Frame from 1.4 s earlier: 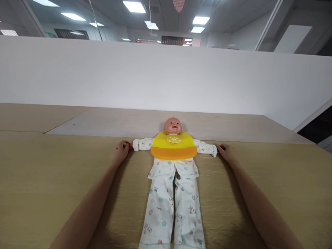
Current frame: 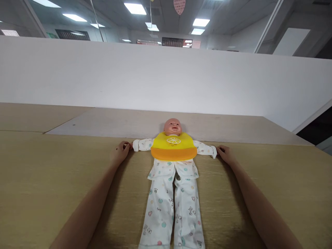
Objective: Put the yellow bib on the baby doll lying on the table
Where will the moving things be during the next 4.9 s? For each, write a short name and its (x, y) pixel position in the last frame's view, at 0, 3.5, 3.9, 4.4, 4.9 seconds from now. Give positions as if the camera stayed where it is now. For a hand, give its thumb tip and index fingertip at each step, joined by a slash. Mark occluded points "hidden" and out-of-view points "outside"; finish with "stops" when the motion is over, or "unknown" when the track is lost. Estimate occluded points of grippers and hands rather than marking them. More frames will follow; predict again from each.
left hand: (128, 145)/(130, 145) (123, 147)/(121, 150) stops
right hand: (215, 147)/(215, 152) (231, 148)/(232, 153) (231, 148)/(230, 152) stops

